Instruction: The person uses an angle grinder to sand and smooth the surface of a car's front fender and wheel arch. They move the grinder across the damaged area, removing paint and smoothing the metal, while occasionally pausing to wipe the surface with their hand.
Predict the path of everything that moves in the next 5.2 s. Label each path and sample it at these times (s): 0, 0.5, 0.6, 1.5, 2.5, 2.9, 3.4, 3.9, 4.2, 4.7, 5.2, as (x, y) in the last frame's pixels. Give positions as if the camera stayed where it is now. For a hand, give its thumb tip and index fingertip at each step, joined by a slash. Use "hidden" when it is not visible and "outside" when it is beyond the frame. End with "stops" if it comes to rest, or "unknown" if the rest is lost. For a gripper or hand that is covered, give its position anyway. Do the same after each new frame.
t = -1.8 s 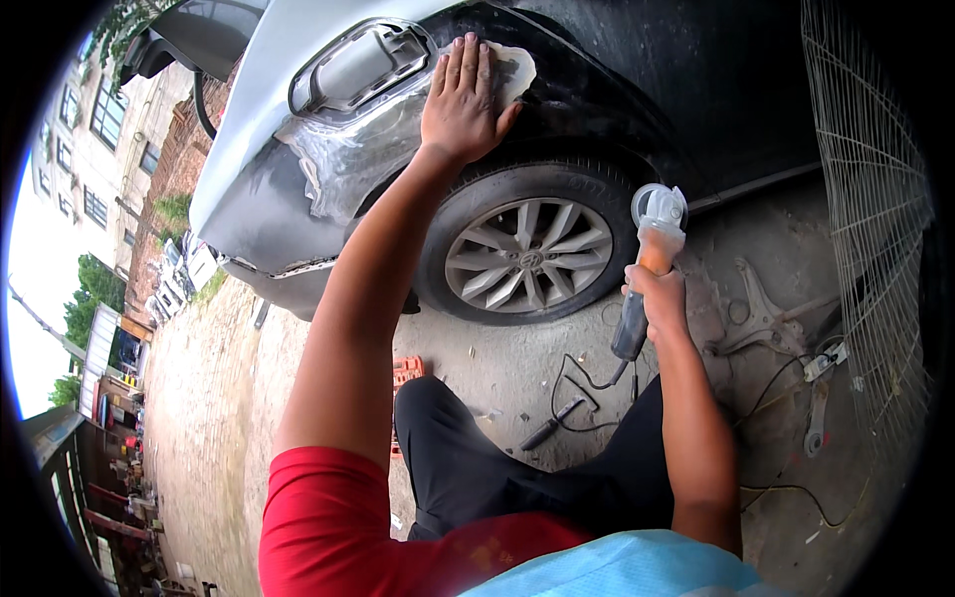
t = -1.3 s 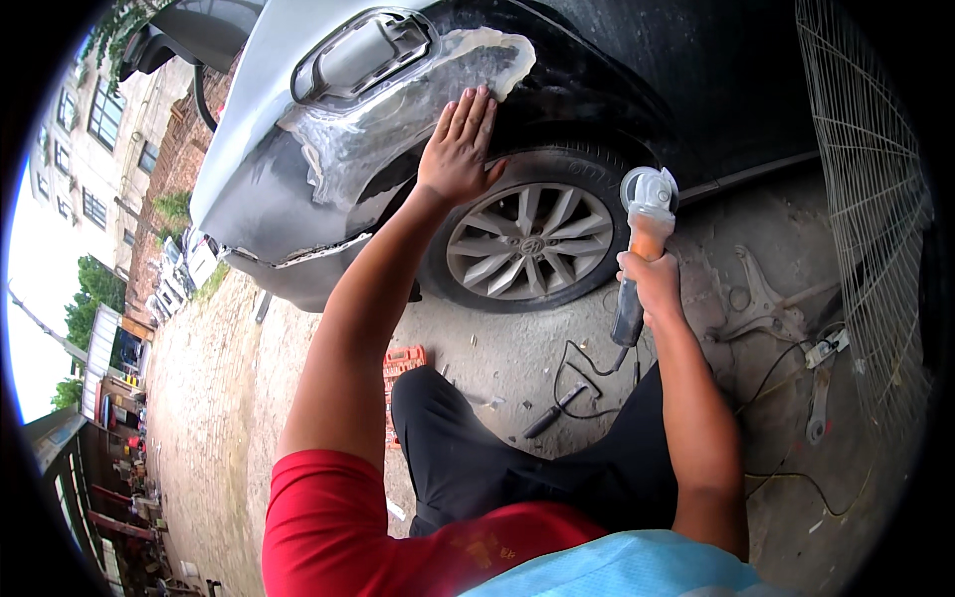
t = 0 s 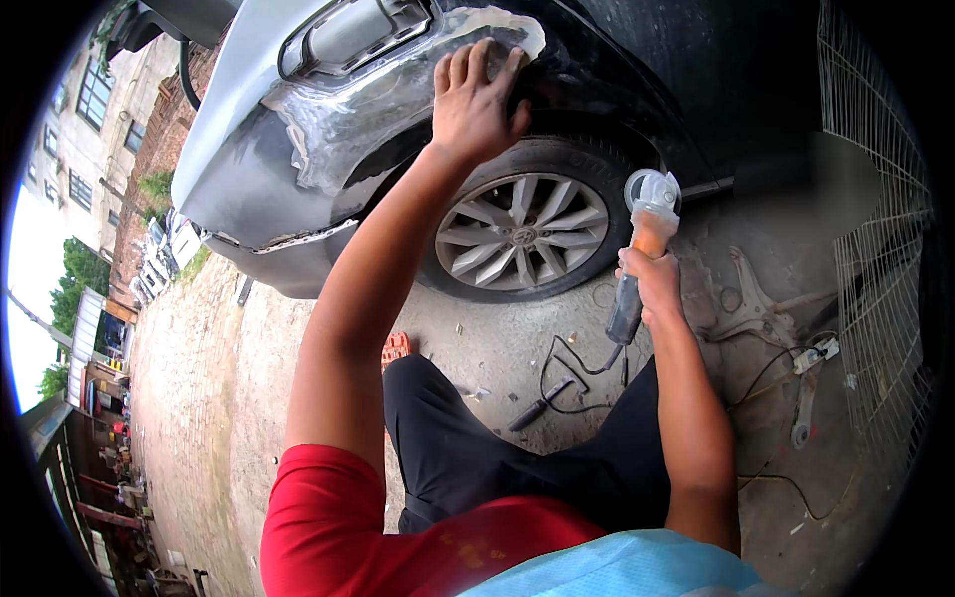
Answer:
orange and grey corded angle grinder: (646, 246) (643, 246) (644, 247) (600, 270) (575, 180) (565, 163) (533, 167) (467, 195) (430, 222) (546, 161) (465, 204)
left hand: (525, 105)/(522, 51) (527, 93)/(535, 48) (526, 95)/(533, 50) (582, 349)/(583, 329) (572, 280)/(553, 245) (581, 246)/(560, 220) (560, 246)/(546, 217) (516, 248)/(510, 222) (496, 254)/(492, 230) (562, 245)/(545, 218) (523, 251)/(512, 225)
right hand: (622, 251)/(626, 257) (620, 250)/(623, 257) (622, 251)/(625, 257) (577, 273)/(580, 279) (539, 201)/(547, 198) (528, 173)/(541, 169) (497, 185)/(509, 179) (435, 218)/(457, 194) (415, 242)/(434, 214) (507, 171)/(524, 168) (436, 224)/(459, 197)

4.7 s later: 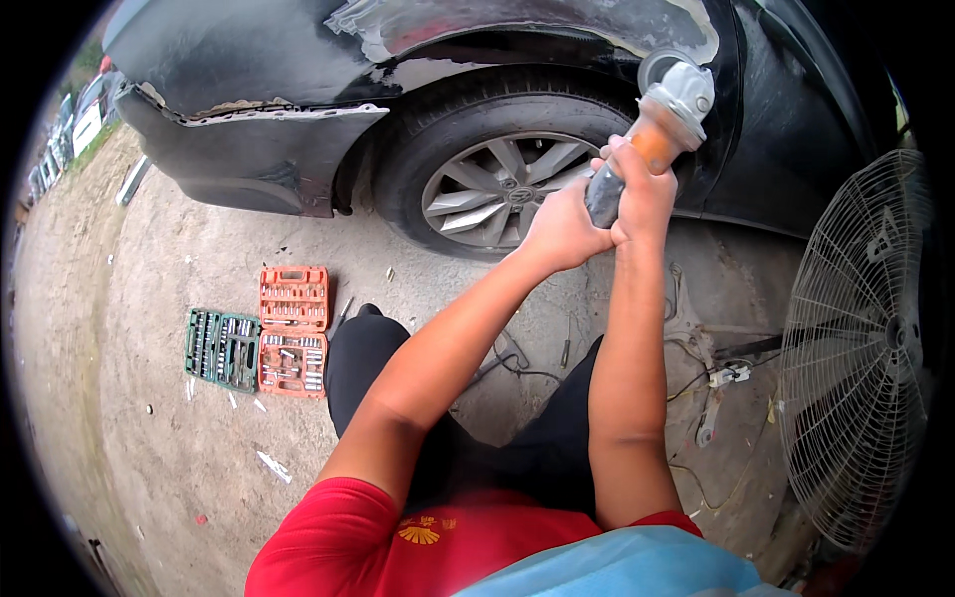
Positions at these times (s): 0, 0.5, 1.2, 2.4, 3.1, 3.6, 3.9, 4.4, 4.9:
orange and grey corded angle grinder: (648, 149) (526, 146) (655, 156) (574, 143) (641, 152) (464, 147) (636, 142) (473, 149) (519, 121)
left hand: (627, 235)/(597, 195) (572, 223)/(554, 187) (631, 237)/(602, 199) (596, 226)/(573, 194) (614, 232)/(583, 203) (536, 216)/(517, 188) (603, 227)/(569, 197) (541, 222)/(519, 193) (557, 220)/(533, 181)
right hand: (613, 140)/(619, 142) (494, 156)/(527, 136) (619, 142)/(624, 146) (540, 145)/(566, 140) (606, 138)/(609, 144) (442, 166)/(481, 139) (598, 133)/(598, 139) (446, 164)/(485, 144) (472, 146)/(498, 127)

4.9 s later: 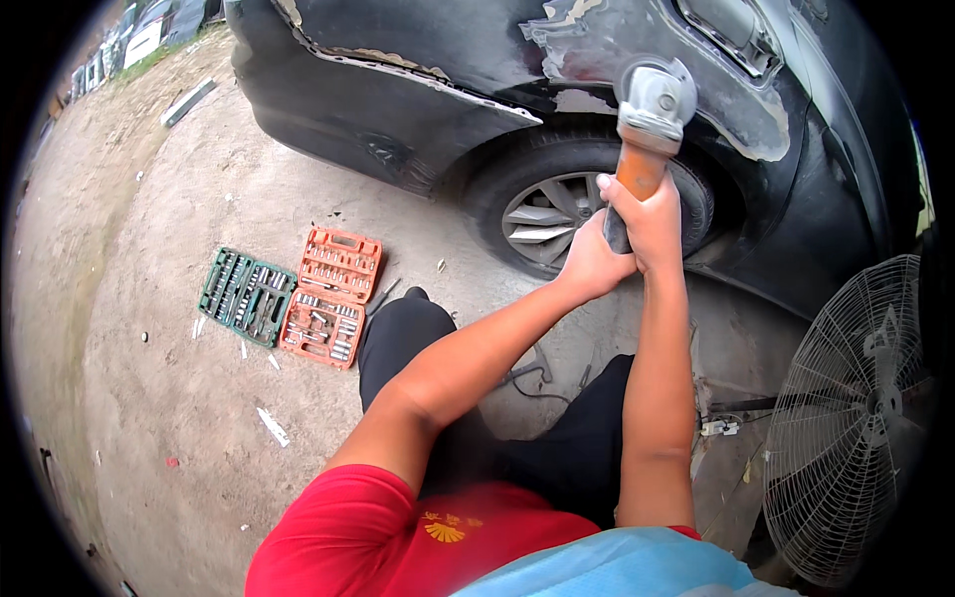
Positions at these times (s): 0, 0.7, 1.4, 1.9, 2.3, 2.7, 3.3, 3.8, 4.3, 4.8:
orange and grey corded angle grinder: (640, 170) (590, 132) (606, 140) (630, 162) (609, 159) (626, 140) (619, 137) (643, 116) (608, 114) (634, 116)
left hand: (647, 256)/(630, 219) (639, 218)/(623, 183) (650, 233)/(635, 202) (654, 252)/(641, 214) (658, 246)/(644, 209) (659, 227)/(645, 194) (656, 228)/(638, 192) (650, 219)/(635, 186) (651, 213)/(635, 179) (642, 217)/(626, 190)
right hand: (606, 179)/(623, 169) (558, 150)/(590, 131) (575, 158)/(604, 146) (587, 172)/(619, 157) (582, 174)/(615, 157) (586, 151)/(615, 140) (587, 150)/(613, 138) (590, 129)/(614, 126) stops

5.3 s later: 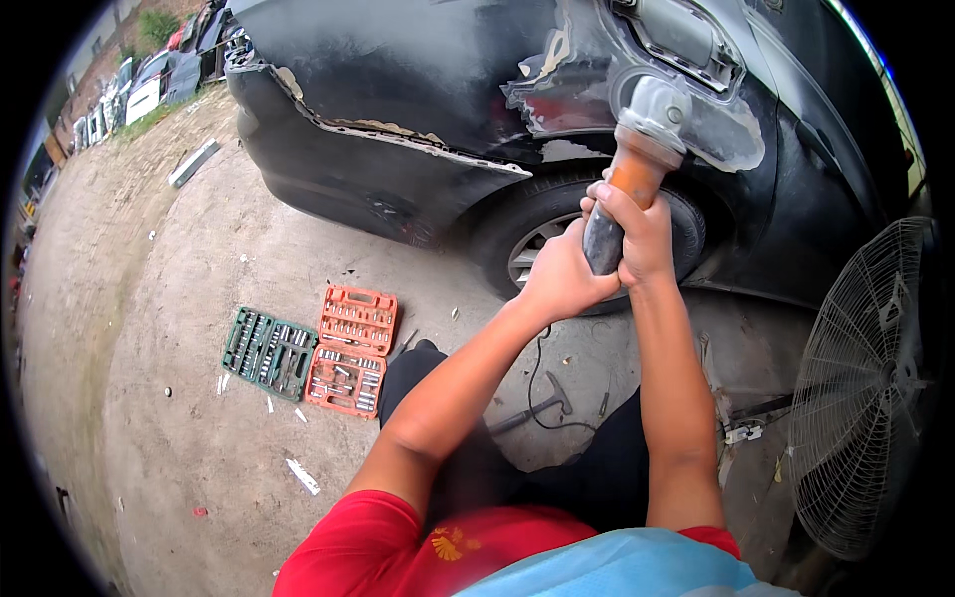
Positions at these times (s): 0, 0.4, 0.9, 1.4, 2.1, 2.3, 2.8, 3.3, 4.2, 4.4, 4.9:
orange and grey corded angle grinder: (633, 179) (685, 236) (676, 224) (607, 155) (552, 82) (561, 85) (537, 83) (565, 93) (556, 90) (576, 97) (554, 86)
left hand: (625, 275)/(600, 239) (607, 127)/(592, 49) (462, 96)/(410, 72) (605, 262)/(585, 238) (554, 162)/(558, 178) (562, 160)/(565, 178) (543, 152)/(553, 166) (558, 159)/(568, 175) (563, 157)/(576, 172) (573, 161)/(584, 177) (563, 154)/(580, 170)
right hand: (604, 187)/(605, 176) (661, 239)/(668, 226) (649, 228)/(655, 211) (584, 161)/(580, 156) (533, 81)/(529, 91) (540, 78)/(537, 91) (519, 71)/(522, 87) (540, 74)/(542, 89) (535, 75)/(541, 89) (548, 80)/(554, 93) (529, 75)/(538, 86)

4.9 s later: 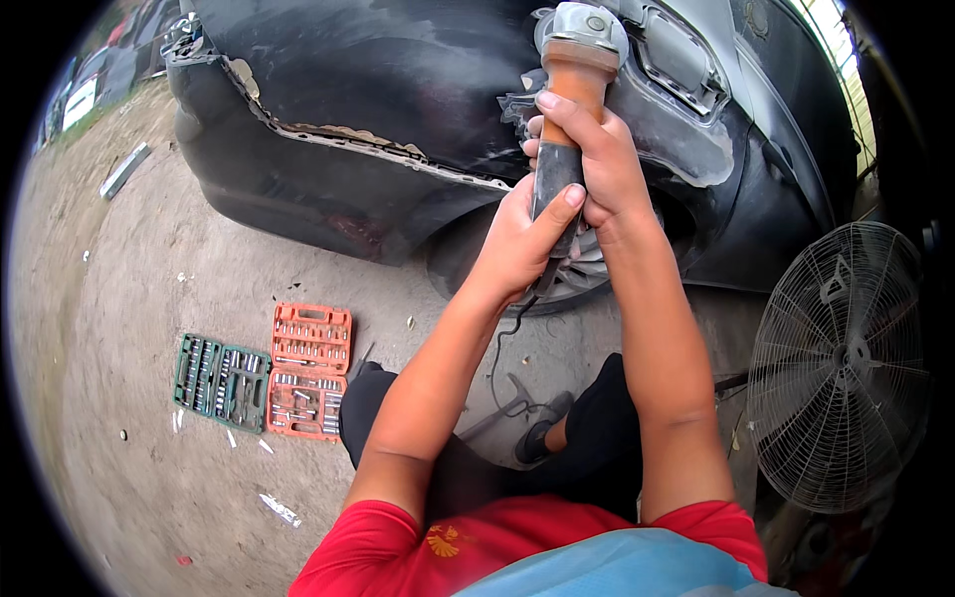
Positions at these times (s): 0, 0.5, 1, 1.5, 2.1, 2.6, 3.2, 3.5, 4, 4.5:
orange and grey corded angle grinder: (570, 110) (588, 117) (572, 105) (585, 108) (584, 109) (576, 108) (550, 94) (544, 91) (543, 91) (573, 108)
left hand: (580, 186)/(583, 197) (583, 183)/(584, 196) (576, 172)/(581, 188) (581, 173)/(584, 190) (587, 180)/(592, 192) (578, 176)/(579, 187) (563, 168)/(569, 186) (550, 163)/(562, 180) (553, 163)/(562, 183) (566, 176)/(570, 195)
right hand: (550, 96)/(545, 104) (566, 96)/(558, 107) (554, 87)/(550, 97) (565, 87)/(559, 100) (563, 96)/(562, 104) (555, 88)/(551, 99) (532, 80)/(531, 92) (515, 79)/(518, 90) (517, 78)/(519, 89) (553, 87)/(549, 97)

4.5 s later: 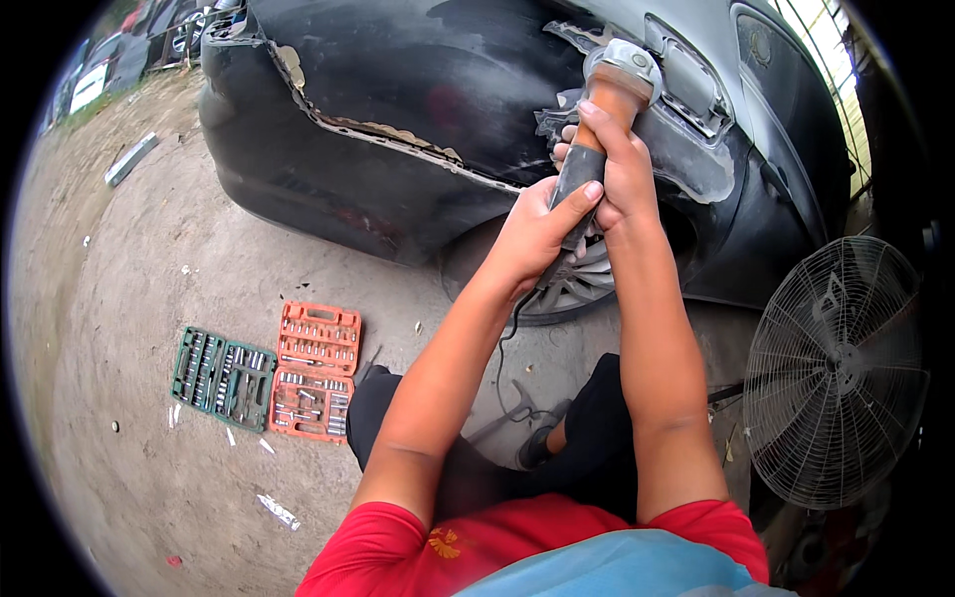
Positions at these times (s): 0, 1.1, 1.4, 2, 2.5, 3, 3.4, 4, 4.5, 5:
orange and grey corded angle grinder: (601, 124) (617, 273) (598, 262) (552, 116) (536, 111) (503, 84) (529, 90) (514, 89) (520, 96) (524, 95)
left hand: (596, 182)/(594, 200) (601, 343)/(587, 304) (591, 335)/(570, 302) (558, 219)/(538, 211) (511, 210)/(490, 196) (490, 195)/(473, 184) (513, 201)/(489, 187) (517, 200)/(497, 196) (523, 209)/(502, 202) (531, 210)/(511, 204)
right hand: (585, 104)/(577, 113) (612, 277)/(609, 260) (591, 268)/(588, 249) (535, 117)/(519, 124) (524, 97)/(507, 108) (492, 75)/(480, 86) (520, 80)/(501, 90) (501, 83)/(489, 93) (511, 95)/(496, 103) (513, 98)/(501, 105)

